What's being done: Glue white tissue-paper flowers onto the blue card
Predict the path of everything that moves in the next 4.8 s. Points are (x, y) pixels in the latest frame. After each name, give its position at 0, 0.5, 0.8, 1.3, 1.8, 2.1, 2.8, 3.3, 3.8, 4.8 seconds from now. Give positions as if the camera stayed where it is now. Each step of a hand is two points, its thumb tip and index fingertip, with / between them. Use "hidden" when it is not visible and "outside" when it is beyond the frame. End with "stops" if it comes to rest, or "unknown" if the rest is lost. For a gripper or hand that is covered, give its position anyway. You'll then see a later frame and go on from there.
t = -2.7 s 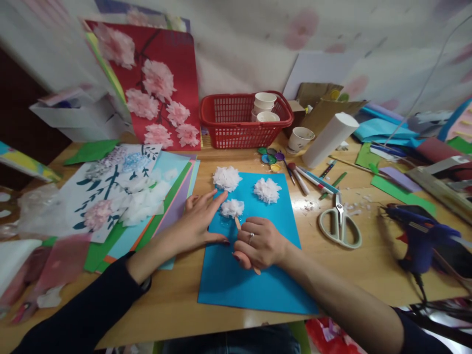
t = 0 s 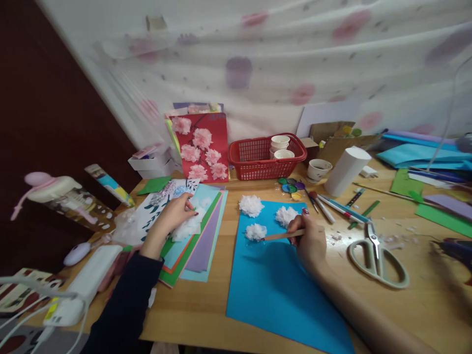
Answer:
wooden pencil: (288, 235) (285, 240) (282, 242) (277, 243) (275, 242) (272, 244) (262, 246) (279, 243) (283, 238) (289, 238)
small white tissue-paper square: hidden (197, 212) (199, 213) (230, 235) (256, 238) hidden hidden hidden hidden hidden
small white tissue-paper square: hidden hidden hidden hidden hidden hidden hidden hidden (197, 212) (226, 231)
left hand: (196, 212)/(195, 197) (196, 215)/(194, 213) (196, 214)/(192, 215) (231, 229)/(231, 230) (254, 234)/(258, 238) (251, 253)/(251, 222) (250, 274)/(247, 221) (249, 256)/(245, 220) (192, 210)/(191, 210) (228, 226)/(225, 226)
right hand: (304, 207)/(290, 233) (299, 213)/(285, 242) (296, 216)/(283, 243) (284, 228)/(275, 247) (286, 229)/(275, 249) (279, 237)/(271, 251) (267, 251)/(265, 261) (290, 220)/(279, 247) (296, 210)/(285, 239) (297, 210)/(289, 238)

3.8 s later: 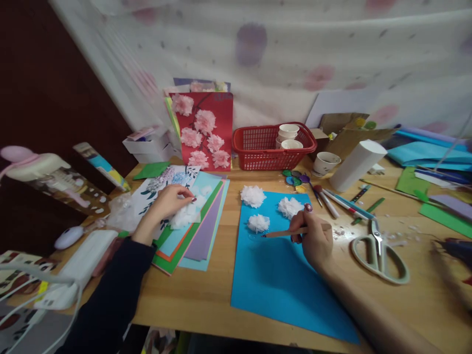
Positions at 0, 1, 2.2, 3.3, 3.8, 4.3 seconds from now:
wooden pencil: (291, 232) (296, 232) (289, 231) (288, 232) (296, 229) (306, 210)
small white tissue-paper square: (198, 201) (229, 221) hidden hidden hidden hidden
left hand: (193, 198)/(192, 198) (233, 217)/(228, 216) (251, 263)/(254, 209) (254, 263)/(254, 209) (253, 264)/(254, 210) (192, 183)/(196, 179)
right hand: (308, 204)/(292, 233) (309, 204)/(296, 232) (302, 216)/(284, 235) (300, 215)/(286, 236) (319, 209)/(297, 230) (332, 193)/(306, 208)

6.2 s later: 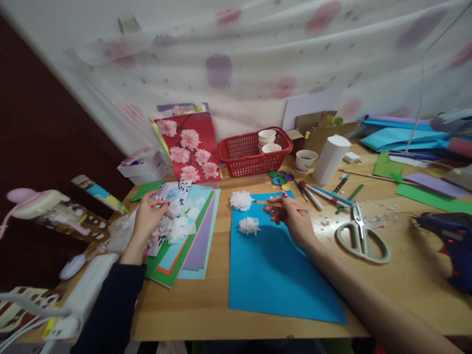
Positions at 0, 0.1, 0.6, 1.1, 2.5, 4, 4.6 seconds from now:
wooden pencil: (277, 205) (276, 206) (277, 216) (273, 223) (281, 221) (269, 234) (267, 232)
small white tissue-paper square: (173, 207) (177, 209) (236, 213) (242, 232) (244, 233) (243, 231) hidden
left hand: (169, 203)/(160, 192) (174, 203)/(164, 191) (232, 215)/(223, 197) (240, 231)/(234, 209) (239, 230)/(235, 209) (239, 231)/(236, 209) (244, 249)/(241, 209)
right hand: (281, 193)/(269, 202) (280, 194)/(268, 204) (278, 198)/(266, 219) (267, 205)/(258, 229) (278, 198)/(271, 225) (252, 224)/(254, 241) (252, 220)/(251, 233)

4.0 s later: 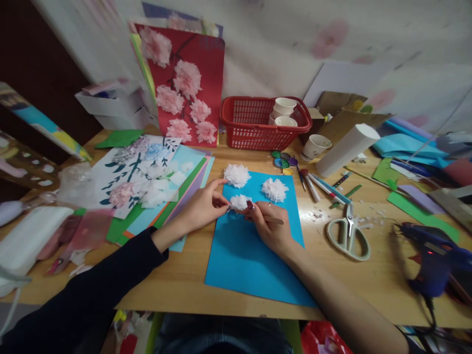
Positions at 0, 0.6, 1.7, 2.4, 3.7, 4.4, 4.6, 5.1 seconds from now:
wooden pencil: (265, 217) (263, 215) (263, 208) (259, 211) (286, 196) stops
left hand: (229, 207)/(230, 182) (231, 227)/(237, 184) (232, 228)/(237, 184) (231, 228)/(237, 184) (165, 151)/(171, 147) (153, 167)/(153, 157) (150, 168)/(150, 155) (146, 163)/(146, 163)
right hand: (250, 203)/(245, 221) (250, 200)/(244, 213) (255, 192)/(246, 210) (251, 195)/(242, 212) (287, 177)/(279, 193) (285, 176)/(276, 194) stops

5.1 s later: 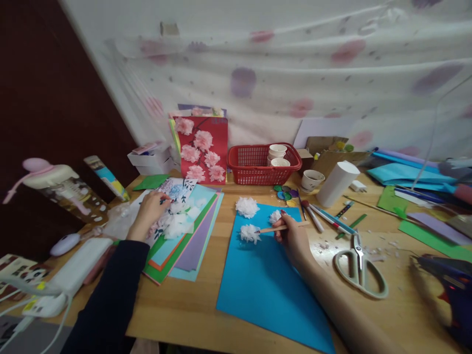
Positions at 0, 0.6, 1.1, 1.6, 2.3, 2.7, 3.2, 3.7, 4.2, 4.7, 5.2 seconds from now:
wooden pencil: (283, 227) (283, 229) (290, 230) (287, 241) (286, 240) (289, 240) (286, 242) (284, 241) (287, 240) (280, 244) (274, 245)
small white tissue-paper square: hidden (173, 192) (228, 217) (251, 244) (250, 245) (251, 245) (249, 249) (243, 234) (255, 238) (254, 238) hidden
left hand: (170, 201)/(170, 200) (170, 192)/(167, 190) (226, 217)/(226, 209) (251, 241)/(251, 226) (250, 242)/(248, 226) (250, 245)/(249, 225) (252, 252)/(254, 229) (241, 233)/(238, 216) (250, 237)/(253, 220) (250, 236)/(254, 218) (248, 257)/(247, 217)
right hand: (280, 210)/(276, 226) (281, 210)/(277, 227) (283, 220)/(283, 223) (279, 231)/(275, 233) (279, 232)/(276, 233) (282, 232)/(278, 232) (276, 234)/(273, 235) (277, 233)/(273, 232) (279, 233)/(274, 230) (271, 237)/(267, 233) (267, 241)/(260, 235)

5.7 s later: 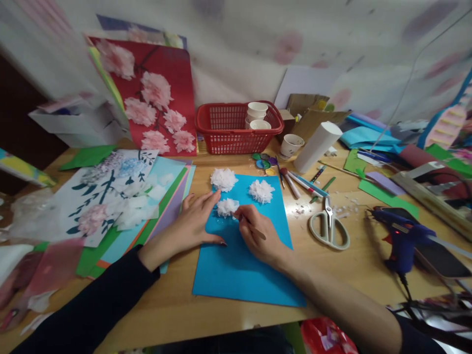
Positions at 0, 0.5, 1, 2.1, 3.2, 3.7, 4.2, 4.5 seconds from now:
wooden pencil: (250, 226) (256, 221) (261, 218) (267, 226) (268, 226) (262, 223) stops
small white tissue-paper square: hidden hidden hidden (133, 187) (207, 212) (222, 223) (231, 234) (228, 235)
left hand: (226, 242)/(224, 194) (226, 242)/(223, 193) (226, 245)/(222, 195) (127, 187)/(129, 169) (207, 210)/(202, 207) (219, 224)/(216, 220) (222, 239)/(225, 239) (222, 240)/(222, 240)
right hand: (241, 219)/(236, 216) (250, 215)/(245, 210) (253, 212)/(249, 207) (258, 218)/(252, 214) (261, 217)/(255, 216) (254, 215)/(251, 214) stops

